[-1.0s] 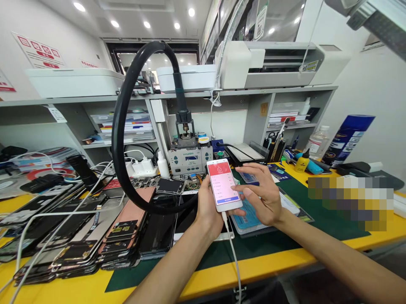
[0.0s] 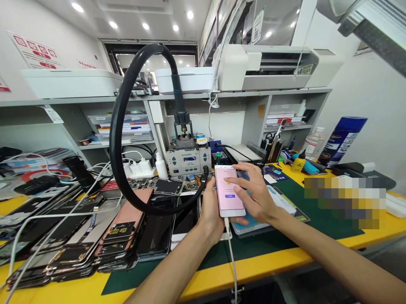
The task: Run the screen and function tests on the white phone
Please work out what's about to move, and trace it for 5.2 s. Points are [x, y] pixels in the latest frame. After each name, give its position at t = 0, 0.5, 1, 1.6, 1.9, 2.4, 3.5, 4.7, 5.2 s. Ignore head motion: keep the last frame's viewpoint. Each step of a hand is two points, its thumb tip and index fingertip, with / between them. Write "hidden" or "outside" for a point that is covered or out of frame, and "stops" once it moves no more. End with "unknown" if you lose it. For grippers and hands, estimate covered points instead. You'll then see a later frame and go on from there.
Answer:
right hand: [237, 187]/[226, 182] [239, 195]/[227, 199] [239, 188]/[226, 184] [233, 189]/[222, 176] [233, 189]/[222, 179] [237, 188]/[225, 186] [231, 185]/[222, 172] [238, 187]/[225, 186] [238, 186]/[226, 186]

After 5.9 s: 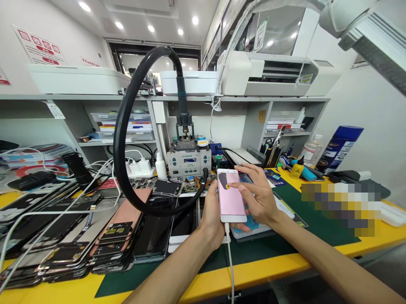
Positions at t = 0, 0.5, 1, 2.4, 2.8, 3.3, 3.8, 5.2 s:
right hand: [242, 185]/[229, 187] [243, 178]/[232, 175] [246, 175]/[235, 175] [242, 185]/[230, 185] [241, 188]/[228, 188] [241, 189]/[228, 189] [243, 187]/[230, 189] [247, 187]/[236, 190]

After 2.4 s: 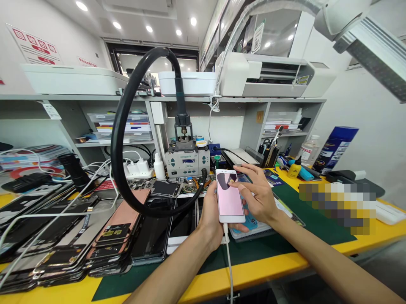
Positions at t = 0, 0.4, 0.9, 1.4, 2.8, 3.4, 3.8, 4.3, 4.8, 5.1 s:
white smartphone: [230, 196] [230, 195] [230, 196] [229, 196] [224, 192] [222, 190] [222, 190] [223, 191] stops
left hand: [219, 181]/[241, 187] [219, 181]/[241, 187] [218, 180]/[241, 186] [219, 181]/[241, 187] [215, 179]/[235, 182] [211, 176]/[232, 179] [213, 178]/[232, 179] [211, 178]/[229, 177] [211, 178]/[228, 178] [213, 178]/[233, 181]
right hand: [241, 185]/[228, 185] [239, 188]/[226, 188] [239, 189]/[226, 189] [241, 188]/[228, 189] [245, 187]/[235, 190] [243, 197]/[232, 199] [241, 202]/[227, 203] [236, 212]/[219, 208] [229, 210]/[212, 195] [229, 203]/[214, 189]

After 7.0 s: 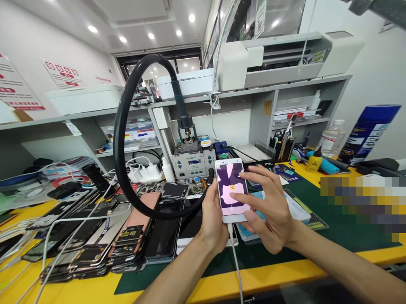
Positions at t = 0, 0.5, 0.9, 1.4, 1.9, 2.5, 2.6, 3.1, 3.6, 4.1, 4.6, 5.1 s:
right hand: [249, 213]/[234, 198] [244, 214]/[230, 197] [256, 207]/[240, 197] [252, 201]/[238, 192] [250, 213]/[236, 206] [248, 212]/[233, 203] [248, 213]/[233, 204] [246, 215]/[230, 204] [251, 206]/[238, 202] [262, 205]/[245, 199] [266, 190]/[250, 187] [266, 173]/[252, 172]

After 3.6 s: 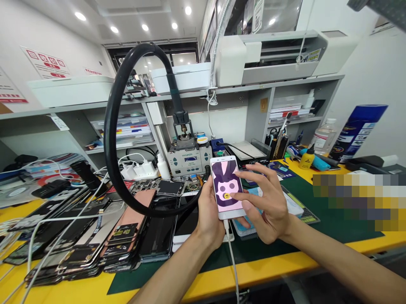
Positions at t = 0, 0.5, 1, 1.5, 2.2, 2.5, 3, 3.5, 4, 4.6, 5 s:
left hand: [215, 176]/[233, 173] [216, 176]/[235, 171] [214, 174]/[236, 173] [215, 175]/[237, 173] [221, 174]/[239, 174] [228, 176]/[244, 178] [217, 171]/[239, 178] [223, 177]/[237, 178] [230, 191]/[236, 178] [231, 206]/[232, 183] [226, 206]/[232, 186]
right hand: [248, 202]/[235, 198] [258, 201]/[242, 195] [263, 186]/[247, 183] [262, 169]/[249, 169] [242, 194]/[227, 176] [244, 196]/[230, 181] [244, 194]/[231, 183] [242, 188]/[232, 183] [244, 198]/[231, 183] [240, 196]/[226, 182] [237, 195]/[225, 184]

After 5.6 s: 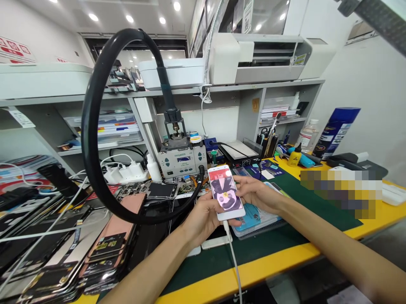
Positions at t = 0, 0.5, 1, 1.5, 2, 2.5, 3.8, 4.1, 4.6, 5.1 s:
left hand: [226, 211]/[231, 190] [222, 209]/[232, 189] [217, 204]/[232, 186] [218, 203]/[231, 185] [222, 201]/[231, 186] [227, 198]/[231, 186] [204, 178]/[224, 175] [205, 178]/[224, 174] [209, 181]/[225, 178] [212, 182]/[225, 180]
right hand: [234, 195]/[220, 184] [236, 199]/[219, 183] [232, 201]/[218, 184] [232, 200]/[219, 185] [233, 197]/[219, 182] [231, 197]/[218, 183] [231, 195]/[219, 188] [231, 198]/[219, 188] [230, 191]/[221, 179] [224, 194]/[215, 178]

